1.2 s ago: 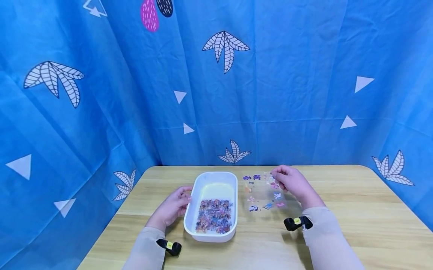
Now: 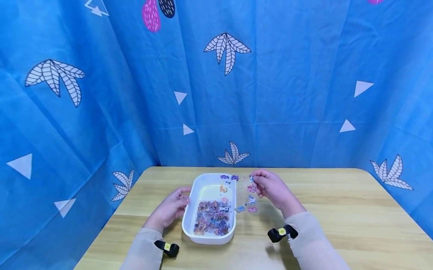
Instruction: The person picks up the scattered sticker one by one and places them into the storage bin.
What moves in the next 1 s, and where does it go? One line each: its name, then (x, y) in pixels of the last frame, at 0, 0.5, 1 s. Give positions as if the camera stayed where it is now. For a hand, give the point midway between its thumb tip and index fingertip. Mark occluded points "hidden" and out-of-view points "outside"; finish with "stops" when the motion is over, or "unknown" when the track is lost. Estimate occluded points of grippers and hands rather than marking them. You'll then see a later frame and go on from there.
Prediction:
clear sheet of colorful cartoon stickers: (238, 194) (227, 197) (218, 201)
right hand: (250, 178) (241, 184) (233, 189)

